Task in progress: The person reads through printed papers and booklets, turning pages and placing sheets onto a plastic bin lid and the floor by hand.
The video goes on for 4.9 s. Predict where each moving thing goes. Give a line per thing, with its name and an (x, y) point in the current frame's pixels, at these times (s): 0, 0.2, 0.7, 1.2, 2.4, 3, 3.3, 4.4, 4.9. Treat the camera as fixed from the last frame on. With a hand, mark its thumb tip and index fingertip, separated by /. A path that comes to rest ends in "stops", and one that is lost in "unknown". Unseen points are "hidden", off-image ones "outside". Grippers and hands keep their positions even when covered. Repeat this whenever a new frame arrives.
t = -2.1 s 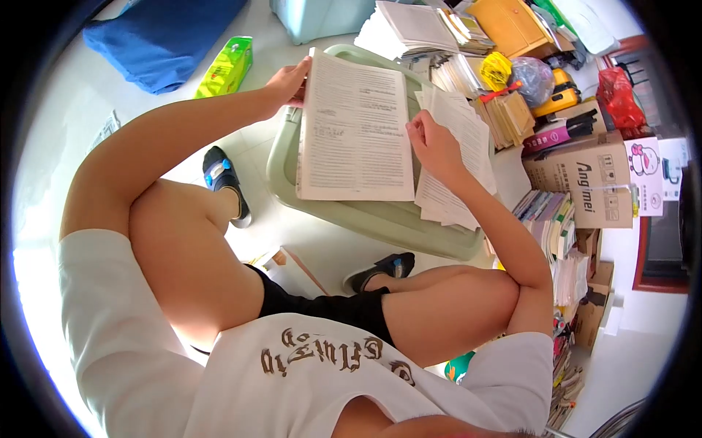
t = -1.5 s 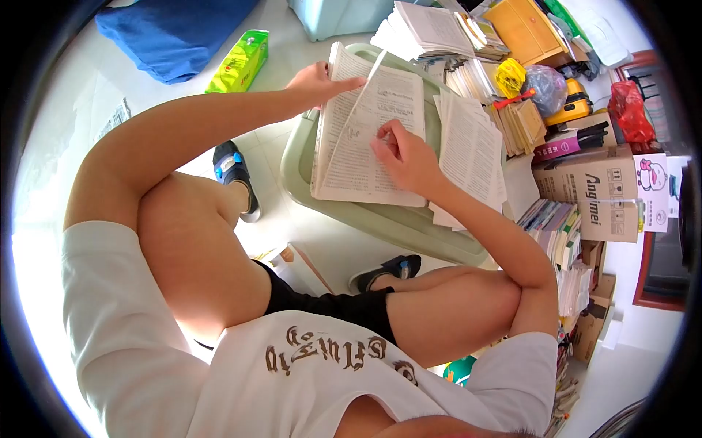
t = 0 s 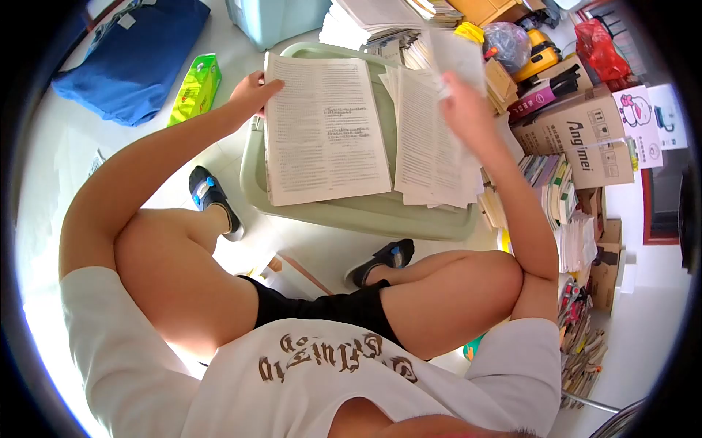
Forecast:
thick printed booklet: (326, 131) (326, 133) (342, 146) stops
stack of loose printed pages: (434, 142) (434, 142) (434, 142) (427, 147) (524, 87) (534, 117) (546, 122) (519, 113) (515, 111)
printed sheet with handwritten notes: (457, 77) (427, 137) (419, 139) (410, 135) hidden hidden hidden hidden hidden
left hand: (284, 82)/(276, 83) (285, 83)/(275, 83) (316, 73)/(328, 54) (397, 117)/(399, 113) (477, 74)/(463, 55) (527, 76)/(502, 36) (555, 36)/(521, 18) (493, 87)/(469, 66) (484, 95)/(467, 73)
right hand: (446, 98)/(446, 82) (393, 129)/(407, 133) (440, 117)/(447, 115) (463, 128)/(468, 131) (534, 109)/(539, 100) (518, 135)/(519, 119) (522, 129)/(522, 114) (511, 131)/(510, 113) (502, 130)/(506, 115)

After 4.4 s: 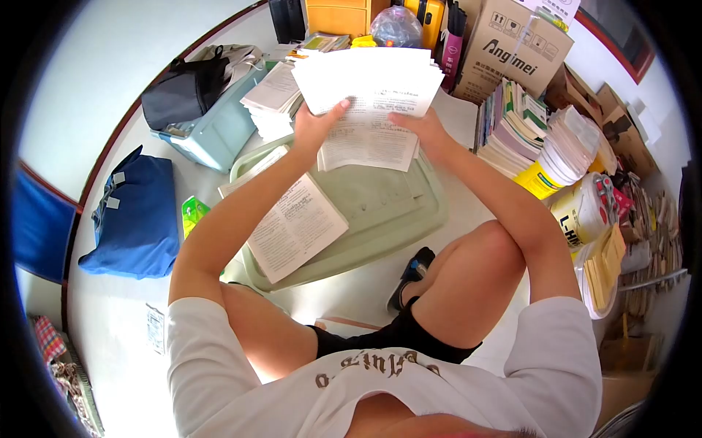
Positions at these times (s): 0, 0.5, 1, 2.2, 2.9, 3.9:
left hand: (349, 103)/(333, 99) (353, 112)/(337, 104) (353, 87)/(325, 74) (351, 106)/(340, 97) (316, 58)/(326, 62) (320, 56)/(326, 62)
right hand: (390, 119)/(387, 103) (387, 123)/(387, 107) (404, 85)/(400, 82) (392, 104)/(391, 95) (394, 111)/(393, 98) (428, 61)/(418, 63)

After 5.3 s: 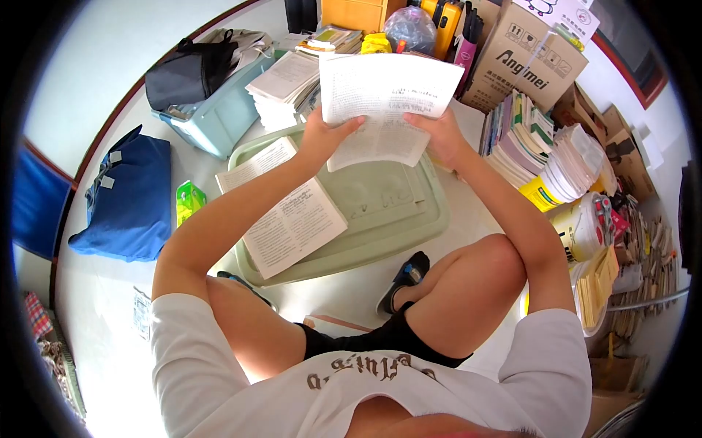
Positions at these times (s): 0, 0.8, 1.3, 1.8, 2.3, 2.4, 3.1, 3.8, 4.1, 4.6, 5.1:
stack of loose printed pages: (384, 109) (395, 104) (388, 114) (386, 115) (391, 151) (390, 150) (390, 162) (393, 166) (427, 152) (492, 231) (470, 249)
left hand: (362, 120)/(352, 108) (379, 137)/(367, 97) (364, 131)/(358, 122) (366, 139)/(359, 128) (370, 149)/(369, 146) (369, 149)/(370, 146) (361, 160)/(364, 159) (370, 175)/(365, 169) (408, 164)/(402, 155) (479, 228)/(478, 220) (451, 238)/(446, 227)
right hand: (406, 118)/(404, 99) (394, 114)/(390, 106) (410, 116)/(406, 104) (403, 127)/(400, 113) (406, 139)/(403, 133) (408, 137)/(405, 131) (410, 141)/(411, 137) (419, 152)/(415, 148) (461, 150)/(459, 143) (514, 241)/(519, 236) (495, 260)/(502, 258)

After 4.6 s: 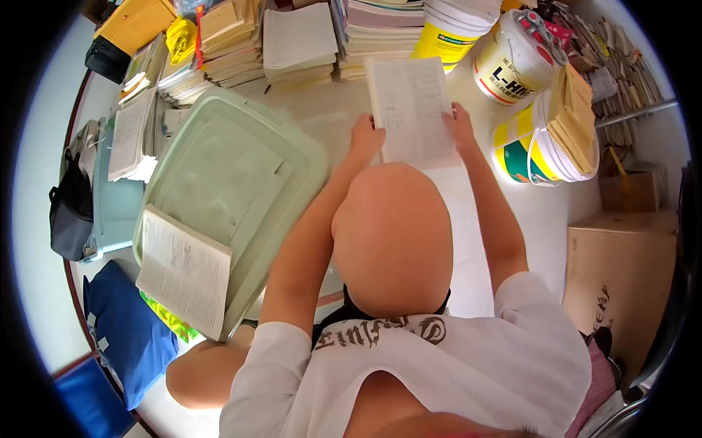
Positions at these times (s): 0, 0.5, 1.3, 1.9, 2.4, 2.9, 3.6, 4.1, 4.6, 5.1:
thick printed booklet: (184, 274) (184, 274) (184, 274) (199, 238) (201, 227) (198, 239) (196, 253) (195, 254) (192, 256) (191, 259)
stack of loose printed pages: (411, 113) (404, 139) stops
printed sheet with handwritten notes: (184, 274) (184, 274) (184, 274) (184, 274) (184, 274) (182, 275) (169, 282) (191, 165) (207, 171) (188, 205)
left hand: (382, 130)/(377, 121) (369, 150)/(357, 142) (310, 256)/(313, 251) (138, 291)/(147, 294) (158, 273)/(158, 275) (152, 285)/(156, 289) (161, 303)/(156, 296) (163, 310)/(154, 303) stops
right hand: (439, 114)/(443, 104) (438, 137)/(444, 130) (211, 109)/(205, 102) (166, 288)/(158, 282) (175, 303)/(165, 294) (177, 317)/(169, 301) (158, 291)/(163, 288) (172, 145)/(172, 147) (187, 197)/(190, 187) (163, 290)/(154, 278)

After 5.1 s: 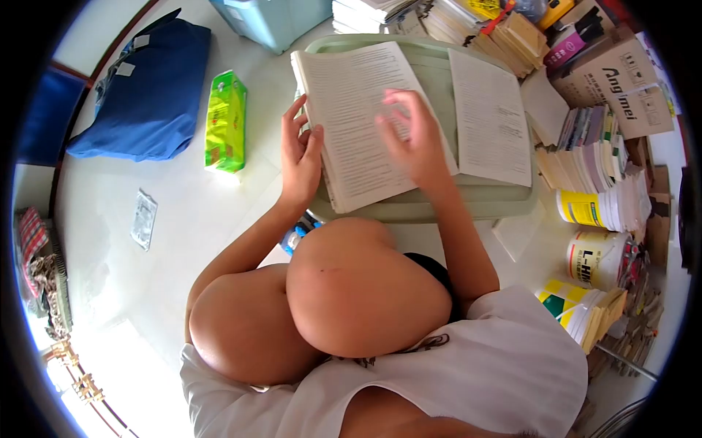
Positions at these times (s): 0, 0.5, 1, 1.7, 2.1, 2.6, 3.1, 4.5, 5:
printed sheet: (373, 125) (373, 125) (381, 123) (382, 124) (384, 124) (382, 103) (569, 90) (494, 108) (494, 108)
right hand: (382, 119)/(393, 99) (328, 144)/(341, 107) (333, 139)/(344, 110) (339, 144)/(343, 123) (349, 139)/(352, 133) (402, 107)/(405, 114) (581, 101)/(583, 111) (335, 158)/(341, 119) (331, 153)/(339, 120)

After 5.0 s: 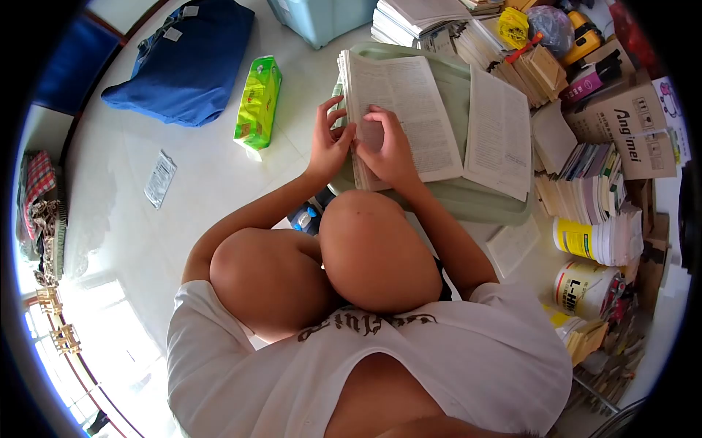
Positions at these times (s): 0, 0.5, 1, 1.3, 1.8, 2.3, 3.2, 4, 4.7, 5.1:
thick printed booklet: (401, 118) (406, 113) (410, 113) (411, 113) (423, 109) stops
printed sheet: (405, 118) (410, 113) (415, 113) (417, 112) (429, 105) (430, 106) (415, 106) (596, 117) (516, 126) (516, 126)
left hand: (353, 126)/(339, 98) (359, 120)/(348, 93) (361, 116)/(362, 103) (365, 117)/(366, 107) (383, 109)/(383, 99) (384, 104)/(382, 98) (387, 107)/(382, 101) (385, 107)/(383, 100) (386, 107)/(384, 99) (392, 112)/(383, 101)
right hand: (358, 142)/(369, 117) (362, 132)/(376, 108) (370, 126)/(381, 100) (372, 125)/(383, 99) (389, 115)/(401, 84) (387, 114)/(400, 84) (405, 107)/(412, 104) (572, 118)/(579, 121) (469, 109)/(478, 103) (391, 116)/(406, 96)

